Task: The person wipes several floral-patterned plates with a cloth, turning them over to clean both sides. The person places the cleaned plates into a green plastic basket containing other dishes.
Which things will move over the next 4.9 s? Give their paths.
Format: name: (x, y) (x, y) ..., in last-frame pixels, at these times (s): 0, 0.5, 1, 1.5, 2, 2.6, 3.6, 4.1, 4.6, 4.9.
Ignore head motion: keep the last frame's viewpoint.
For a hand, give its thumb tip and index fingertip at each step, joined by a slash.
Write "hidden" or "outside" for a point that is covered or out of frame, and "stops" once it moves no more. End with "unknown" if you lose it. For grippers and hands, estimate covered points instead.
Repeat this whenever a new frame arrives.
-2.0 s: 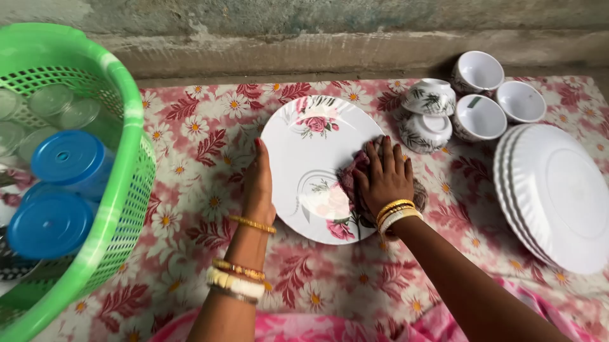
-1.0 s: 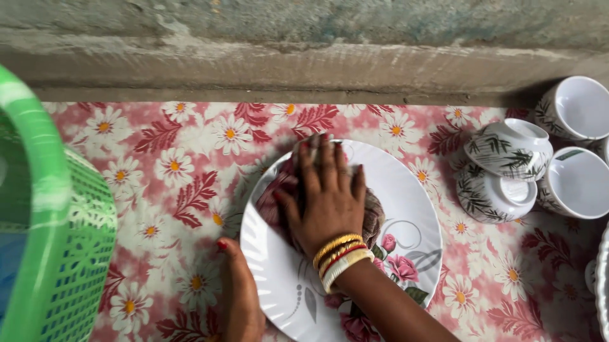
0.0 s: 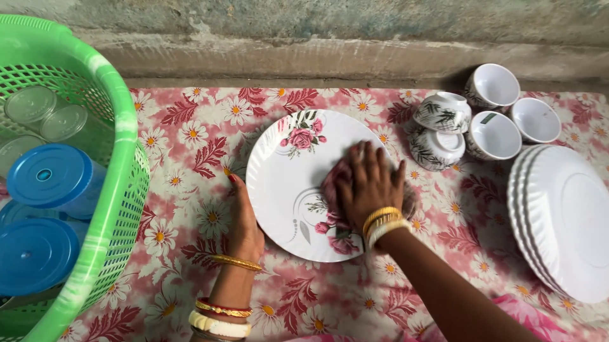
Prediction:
brown and maroon checked cloth: (365, 193) (317, 147) (300, 215) (352, 183) (294, 163) (352, 203) (297, 211) (349, 195) (306, 166) (307, 150)
left hand: (233, 177)/(255, 177) (239, 173)/(245, 187) (227, 175)/(240, 182) (229, 173)/(243, 180) (244, 167)/(244, 171) (229, 171)/(243, 182) (225, 172)/(247, 180) (253, 187)/(242, 183) (268, 195)/(231, 164) (275, 200)/(245, 162)
right hand: (339, 180)/(357, 145) (287, 140)/(302, 101) (268, 225)/(265, 182) (324, 167)/(344, 133) (266, 163)/(272, 127) (322, 201)/(330, 161) (269, 222)/(262, 182) (320, 189)/(335, 151) (273, 163)/(281, 125) (285, 158)/(281, 125)

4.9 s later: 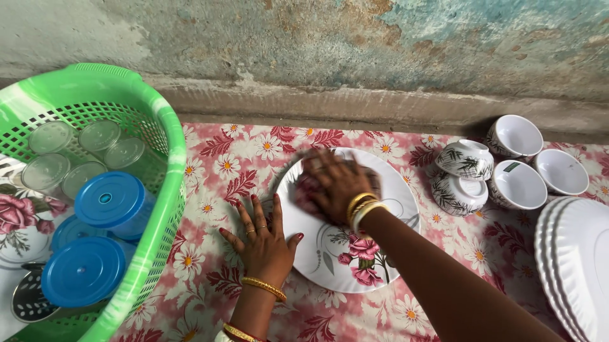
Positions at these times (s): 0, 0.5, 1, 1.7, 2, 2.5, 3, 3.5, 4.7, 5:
brown and maroon checked cloth: (333, 188) (359, 251) (321, 204) (376, 253) (331, 250) (331, 198) (363, 264) (321, 222) (385, 222) (356, 259)
left hand: (300, 235)/(274, 196) (310, 274)/(273, 203) (305, 278)/(274, 204) (305, 276)/(274, 204) (301, 276)/(275, 205) (307, 277)/(274, 203) stops
right hand: (311, 195)/(310, 163) (328, 253)/(334, 209) (292, 207)/(288, 173) (348, 240)/(365, 202) (305, 251)/(300, 214) (322, 192)/(302, 176) (341, 272)/(315, 269) (302, 224)/(278, 219) (358, 210)/(368, 184) (332, 258)/(329, 222)

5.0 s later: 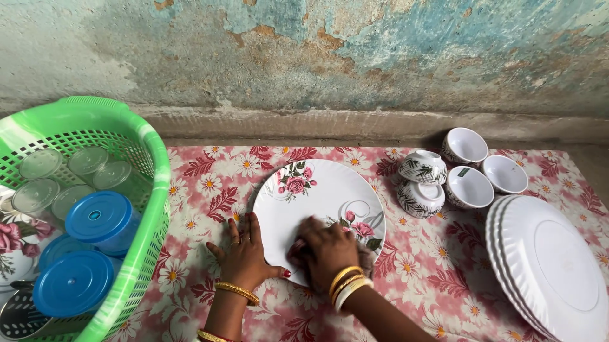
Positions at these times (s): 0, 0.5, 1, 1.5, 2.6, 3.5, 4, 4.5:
brown and maroon checked cloth: (329, 258) (323, 209) (319, 245) (324, 247) (353, 214) (364, 225) (300, 221) (356, 197)
left hand: (286, 276)/(249, 213) (288, 273)/(250, 211) (288, 275)/(249, 212) (287, 273)/(248, 211) (291, 258)/(248, 215) (267, 240)/(248, 223) (276, 256)/(250, 210) (279, 255)/(252, 209)
right hand: (308, 259)/(303, 226) (309, 204)/(295, 193) (303, 245)/(279, 245) (299, 254)/(283, 256) (334, 214)/(323, 188) (346, 225)/(334, 209) (281, 227)/(267, 214) (341, 189)/(330, 169)

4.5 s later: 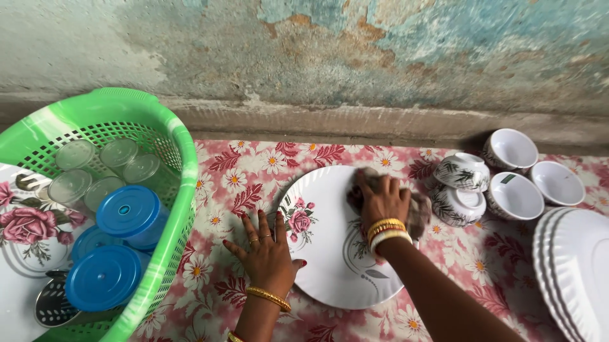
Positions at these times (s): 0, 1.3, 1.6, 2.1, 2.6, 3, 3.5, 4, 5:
brown and maroon checked cloth: (388, 204) (345, 207) (338, 252) (401, 252) (346, 205) (324, 237) (325, 234) (370, 200) (355, 253)
left hand: (304, 263)/(277, 213) (308, 234)/(276, 216) (308, 230)/(276, 216) (307, 254)/(276, 214) (313, 234)/(275, 215) (309, 229)/(277, 213) (310, 231)/(274, 214) (307, 234)/(275, 216) (307, 236)/(275, 213)
right hand: (372, 195)/(360, 172) (316, 200)/(325, 167) (299, 264)/(298, 223) (359, 253)/(384, 205) (313, 201)/(324, 167) (294, 261)/(284, 219) (289, 249)/(281, 211) (335, 192)/(348, 160) (311, 260)/(336, 205)

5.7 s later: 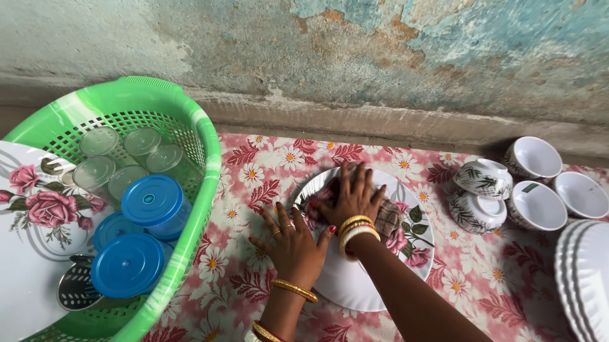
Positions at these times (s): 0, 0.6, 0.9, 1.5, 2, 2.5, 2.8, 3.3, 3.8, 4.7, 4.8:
brown and maroon checked cloth: (355, 209) (381, 270) (363, 239) (350, 205) (376, 270) (363, 231) (347, 206) (359, 253) (380, 243) (383, 243) (388, 244)
left hand: (328, 230)/(290, 209) (324, 236)/(293, 212) (326, 235)/(292, 213) (325, 236)/(292, 211) (320, 234)/(294, 214) (322, 232)/(292, 215) (325, 231)/(293, 213) (318, 232)/(294, 213) (316, 230)/(296, 212) (328, 216)/(331, 215) (328, 218)/(328, 218)
right hand: (314, 203)/(347, 162) (338, 282)/(353, 218) (321, 242)/(343, 189) (314, 201)/(342, 161) (335, 288)/(344, 224) (323, 234)/(343, 181) (313, 199)/(341, 162) (328, 258)/(336, 214) (392, 243)/(406, 221) (432, 239)/(406, 232) (435, 239)/(410, 229)

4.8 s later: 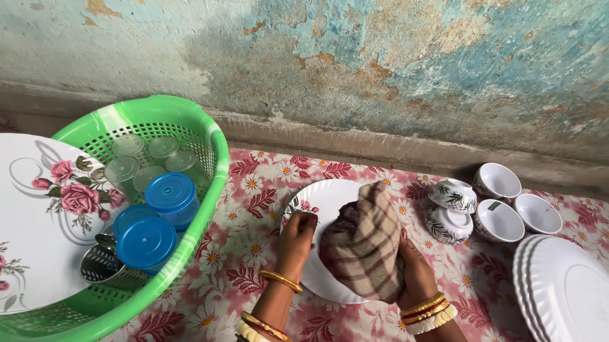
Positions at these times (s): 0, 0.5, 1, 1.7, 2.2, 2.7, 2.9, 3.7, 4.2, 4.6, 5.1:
brown and maroon checked cloth: (364, 244) (344, 238) (356, 233) (324, 222) (372, 210) (342, 255) (326, 245) (378, 221) (343, 258) (319, 223) (361, 203)
left hand: (314, 219)/(315, 220) (327, 221)/(333, 220) (320, 217)/(324, 218) (309, 226)/(293, 217) (305, 232)/(287, 217) (315, 222)/(295, 204) stops
right hand: (404, 239)/(384, 231) (377, 242)/(372, 235) (353, 239)/(365, 210) (301, 231)/(300, 204) (341, 207)/(355, 183) (314, 271)/(317, 232) (301, 263)/(301, 229) (346, 220)/(363, 191) (314, 273)/(317, 238) (294, 240)/(295, 203) (333, 201)/(346, 175)

